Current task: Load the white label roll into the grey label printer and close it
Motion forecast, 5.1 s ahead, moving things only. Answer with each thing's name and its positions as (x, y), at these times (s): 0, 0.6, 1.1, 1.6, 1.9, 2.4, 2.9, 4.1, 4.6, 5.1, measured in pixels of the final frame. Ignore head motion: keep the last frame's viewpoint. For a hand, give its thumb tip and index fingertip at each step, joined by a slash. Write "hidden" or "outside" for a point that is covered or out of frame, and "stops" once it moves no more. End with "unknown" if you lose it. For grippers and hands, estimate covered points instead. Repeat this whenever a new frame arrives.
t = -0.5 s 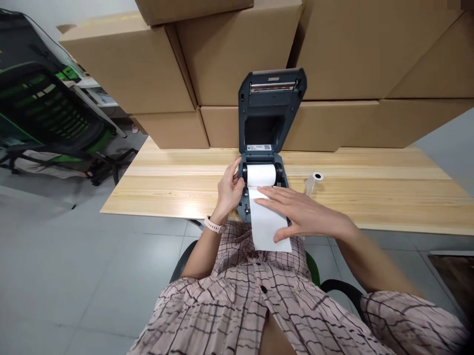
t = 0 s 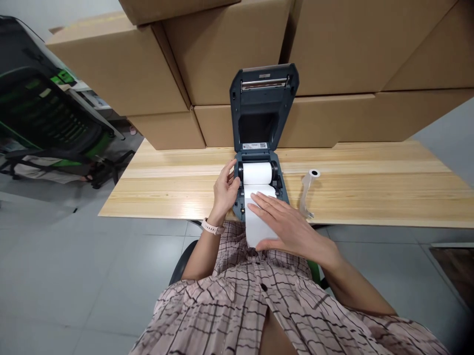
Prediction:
grey label printer with hinged lid: (258, 136) (258, 136) (258, 136) (263, 148) (261, 172) (260, 175) (259, 180) (257, 180) (261, 180) (262, 175)
left hand: (240, 177)/(237, 160) (247, 176)/(239, 159) (256, 212)/(231, 183) (248, 218)/(225, 184) (229, 190)/(218, 165) (251, 193)/(227, 168) (267, 238)/(266, 237) (234, 206)/(232, 186) (237, 208)/(234, 183) (223, 202)/(234, 178)
right hand: (254, 251)/(246, 205) (248, 251)/(241, 208) (328, 88)/(304, 93) (328, 113)/(270, 125) (279, 184)/(265, 173) (277, 188)/(268, 171) (275, 191)/(270, 183) (263, 204)/(259, 196) (294, 201)/(291, 174) unknown

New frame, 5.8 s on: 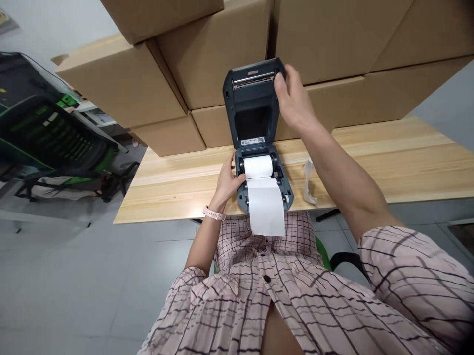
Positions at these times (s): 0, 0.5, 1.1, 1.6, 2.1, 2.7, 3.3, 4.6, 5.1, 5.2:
large white label roll: (258, 167) (257, 169) (376, 162) (329, 159) stops
small white paper roll: (308, 167) (308, 167) (308, 167) (308, 167) (304, 166) (255, 175) (256, 176) (259, 178) stops
right hand: (276, 78)/(279, 71) (258, 182)/(245, 164) (364, 181)/(360, 147) (348, 155)/(342, 130) (306, 173)/(303, 167) (258, 179)/(257, 178) (264, 199)/(253, 188) (270, 208)/(250, 201) (270, 208)/(255, 203) (271, 209)/(255, 203)

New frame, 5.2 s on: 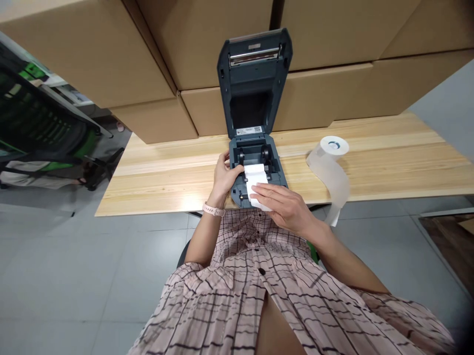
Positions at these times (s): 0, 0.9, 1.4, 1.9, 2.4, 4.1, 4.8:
grey label printer with hinged lid: (250, 120) (252, 148) (254, 165) (255, 164) (255, 167) (251, 120) (251, 121)
left hand: (243, 168)/(235, 150) (259, 199)/(223, 170) (235, 195)/(209, 170) (241, 193)/(221, 171) (265, 202)/(277, 210) (244, 165)/(235, 149) (238, 169)/(230, 140)

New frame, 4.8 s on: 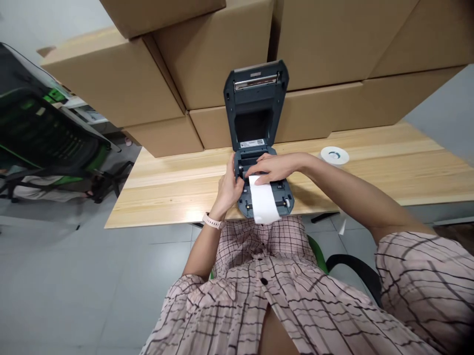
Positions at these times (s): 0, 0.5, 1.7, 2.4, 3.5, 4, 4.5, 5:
grey label printer with hinged lid: (254, 136) (254, 136) (254, 136) (254, 136) (254, 136) (254, 136) (258, 155) (262, 174)
large white label roll: (334, 157) (334, 157) (278, 159) (257, 173) stops
small white paper roll: (258, 179) (305, 158) hidden (292, 157) stops
left hand: (244, 179)/(235, 153) (241, 179)/(240, 158) (242, 178)/(236, 157) (241, 177)/(238, 158) (242, 177)/(240, 165) (257, 193)/(238, 170) (256, 204)/(229, 177) (242, 200)/(222, 175)
right hand: (254, 184)/(245, 181) (306, 162)/(298, 154) (278, 171)/(274, 156) (253, 186)/(244, 167) (256, 228)/(252, 199) (305, 138)/(293, 130) unknown

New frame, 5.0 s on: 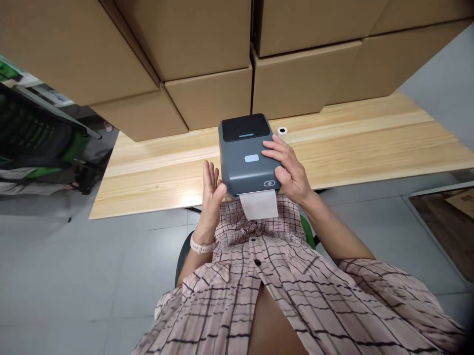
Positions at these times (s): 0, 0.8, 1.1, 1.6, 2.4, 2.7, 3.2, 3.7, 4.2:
grey label printer with hinged lid: (248, 154) (248, 158) (248, 157) (247, 154) (249, 155) (248, 142) (241, 114) stops
left hand: (227, 183)/(206, 157) (243, 204)/(237, 201) (261, 212)/(260, 214) (208, 188)/(215, 192) (218, 190)/(220, 159) (218, 174)/(211, 104) (211, 128)/(201, 117) (229, 161)/(223, 145) (227, 163)/(230, 149)
right hand: (275, 168)/(257, 153) (277, 177)/(256, 164) (276, 177)/(256, 165) (251, 177)/(247, 173) (294, 179)/(277, 147) (297, 158)/(261, 115) outside (247, 72)/(245, 69) (243, 167)/(229, 146)

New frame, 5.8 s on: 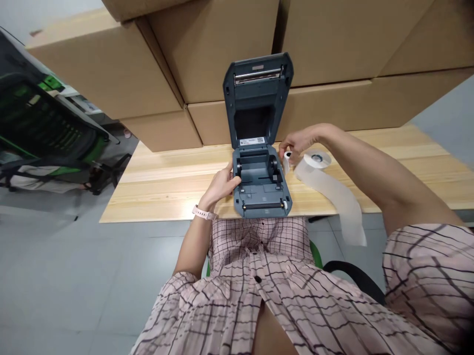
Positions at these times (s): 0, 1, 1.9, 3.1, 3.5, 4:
small white paper roll: (287, 158) (259, 180) stops
left hand: (238, 180)/(243, 166) (242, 177)/(238, 161) (244, 177)/(239, 160) (246, 175)/(239, 160) (248, 174)/(239, 159) (261, 201)/(233, 175)
right hand: (288, 163)/(285, 160) (253, 184)/(250, 175) (268, 239)/(250, 193) (277, 220)/(249, 202) (277, 219)/(251, 203) (274, 233)/(258, 209)

